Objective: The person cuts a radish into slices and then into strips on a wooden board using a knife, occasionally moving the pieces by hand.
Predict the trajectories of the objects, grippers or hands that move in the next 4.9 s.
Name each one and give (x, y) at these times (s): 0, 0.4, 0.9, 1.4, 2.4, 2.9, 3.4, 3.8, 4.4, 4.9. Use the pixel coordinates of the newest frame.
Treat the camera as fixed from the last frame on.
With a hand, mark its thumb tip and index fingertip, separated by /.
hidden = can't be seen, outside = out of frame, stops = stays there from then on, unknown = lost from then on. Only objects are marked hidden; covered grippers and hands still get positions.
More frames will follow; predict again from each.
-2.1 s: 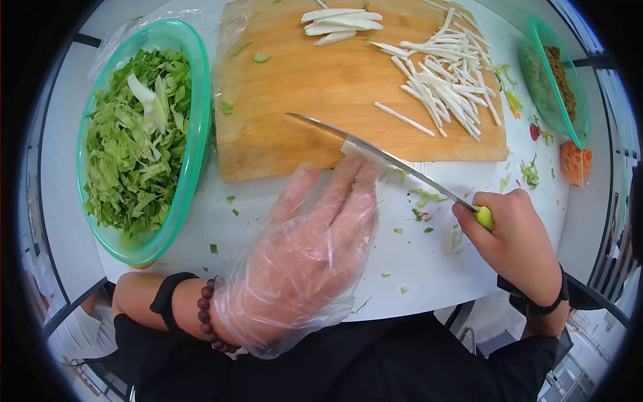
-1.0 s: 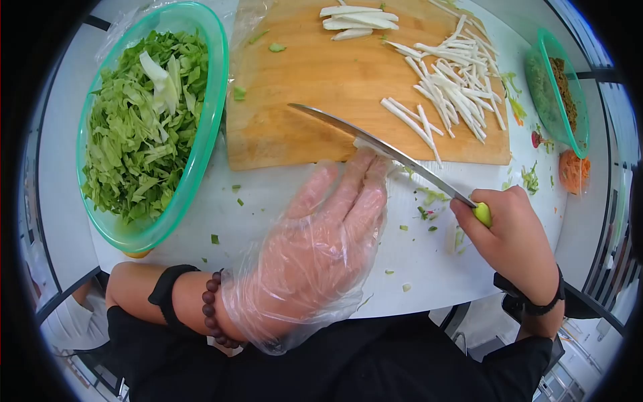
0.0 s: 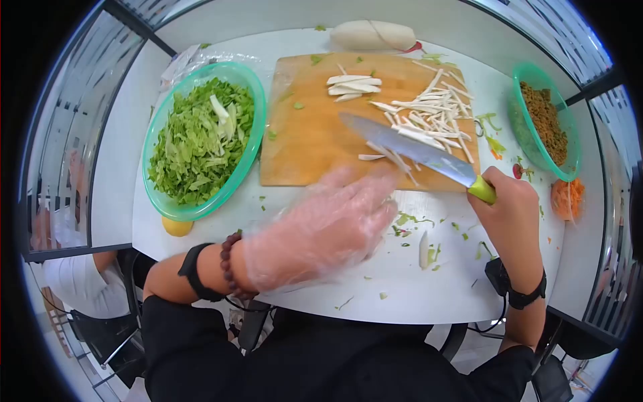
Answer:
knife with green handle: (424, 153) (439, 184) (451, 152) (479, 121) (472, 123) (465, 121) (459, 124) (457, 124) (450, 123) (446, 132)
stack of white radish slices: (353, 85) (353, 85) (353, 85) (350, 83) (367, 93) (339, 135) (341, 102) (342, 99) (320, 110) (320, 110)
small tapered radish slice: hidden hidden hidden hidden hidden hidden hidden (358, 128) (354, 144) (350, 158)
left hand: (366, 238)/(389, 209) (419, 181)/(428, 147) (330, 105)/(331, 80) (343, 97)/(336, 85) (370, 93)/(357, 88) (329, 162)/(322, 157) (335, 124)/(324, 116) (341, 131)/(338, 123) (348, 177)/(344, 158) (336, 184)/(338, 147)
right hand: (472, 191)/(484, 187) (484, 202)/(500, 198) (485, 201)/(494, 209) (500, 180)/(504, 194) (494, 183)/(501, 194) (489, 181)/(499, 199) (486, 182)/(498, 199) (487, 183)/(497, 198) (480, 184)/(488, 200) (477, 192)/(487, 202)

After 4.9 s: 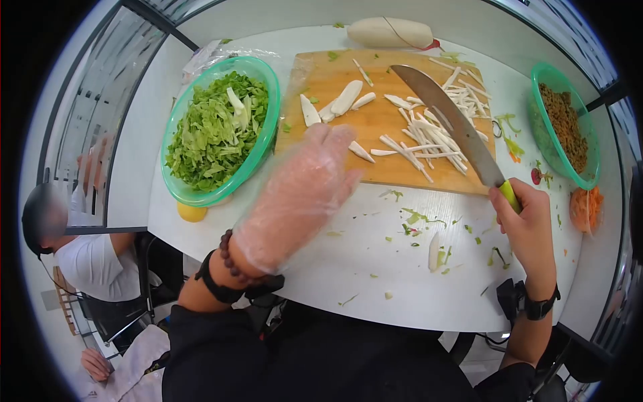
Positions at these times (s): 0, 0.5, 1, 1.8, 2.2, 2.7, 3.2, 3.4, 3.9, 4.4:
knife with green handle: (462, 131) (430, 146) (404, 167) (397, 177) (402, 162) (402, 174) (409, 150) (442, 157) (459, 186) (483, 174)
small tapered radish slice: (361, 152) (359, 159) (353, 157) (362, 159) (357, 159) (354, 159) (352, 159) (348, 157) (361, 154) (377, 151)
pile of white radish strips: (440, 133) (440, 133) (440, 133) (440, 133) (440, 133) (440, 133) (439, 118) (440, 120) (458, 117) (458, 117)
left hand: (346, 177)/(349, 140) (335, 210)/(352, 167) (336, 226)/(345, 194) (339, 240)/(335, 212) (333, 237)/(329, 219) (334, 238)/(328, 222) (336, 236)/(328, 220) (332, 232)/(333, 211) (376, 190)/(389, 159) (369, 114)/(360, 86)
right hand: (492, 194)/(502, 205) (467, 211)/(479, 221) (452, 202)/(473, 209) (447, 214)/(464, 208) (449, 200)/(466, 202) (451, 210)/(468, 211) (449, 194)/(472, 201) (477, 207)/(494, 212) (511, 214)/(526, 211) (526, 217)/(542, 216)

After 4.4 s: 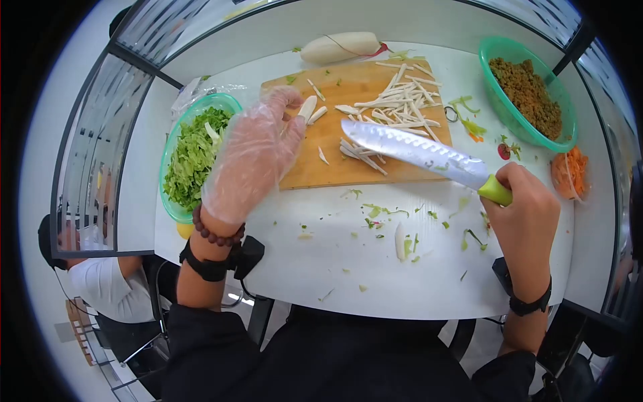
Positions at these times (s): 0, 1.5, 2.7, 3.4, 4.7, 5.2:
knife with green handle: (432, 158) (409, 146) (373, 179) (376, 186) (394, 154) (387, 164)
long oval radish slice: (306, 109) (317, 160) (351, 171) (359, 178) (365, 170) (360, 168)
left hand: (307, 126)/(300, 104) (298, 164)/(294, 148) (320, 212)/(329, 195) (316, 223)/(325, 208) (323, 225)/(320, 211) (322, 223)/(322, 212)
right hand: (488, 190)/(503, 186) (455, 198)/(459, 204) (432, 212)/(429, 184) (434, 217)/(427, 183) (436, 184)/(440, 179) (435, 187)/(439, 182)

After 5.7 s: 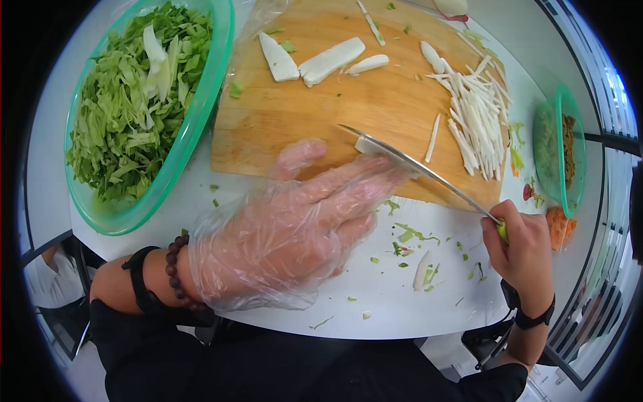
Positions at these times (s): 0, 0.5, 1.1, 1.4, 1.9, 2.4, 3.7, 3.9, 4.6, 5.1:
knife with green handle: (431, 174) (420, 145) (423, 171) (421, 174) (420, 148) (421, 175) (444, 196) (449, 214) (546, 171) (543, 125)
left hand: (333, 237)/(342, 228) (329, 237)/(340, 226) (329, 240)/(333, 237) (330, 243)/(333, 233) (329, 245)/(327, 247) (328, 246)/(327, 243) (392, 228)/(438, 216) (444, 208)/(451, 184) (392, 135)/(412, 105) (400, 230)/(395, 150)
right hand: (484, 222)/(495, 223) (470, 198)/(486, 197) (477, 219)/(491, 220) (477, 226)/(493, 225) (476, 204)/(489, 204) (476, 224)/(492, 225) (500, 228)/(516, 227) (508, 237)/(518, 236) (551, 216)/(543, 208) (545, 171)/(552, 165)

